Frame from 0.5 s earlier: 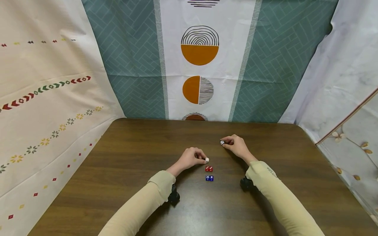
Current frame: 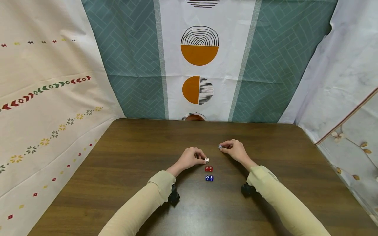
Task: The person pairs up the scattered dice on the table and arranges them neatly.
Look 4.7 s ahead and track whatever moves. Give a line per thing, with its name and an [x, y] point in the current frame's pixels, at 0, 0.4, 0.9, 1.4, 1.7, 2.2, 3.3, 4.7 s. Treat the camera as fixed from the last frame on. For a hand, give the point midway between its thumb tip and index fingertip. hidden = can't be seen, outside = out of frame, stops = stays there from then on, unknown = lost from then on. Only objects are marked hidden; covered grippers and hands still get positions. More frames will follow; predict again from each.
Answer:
white die: [220, 146] [216, 153] [211, 159] stops
right hand: [219, 148] [215, 155] [210, 160] stops

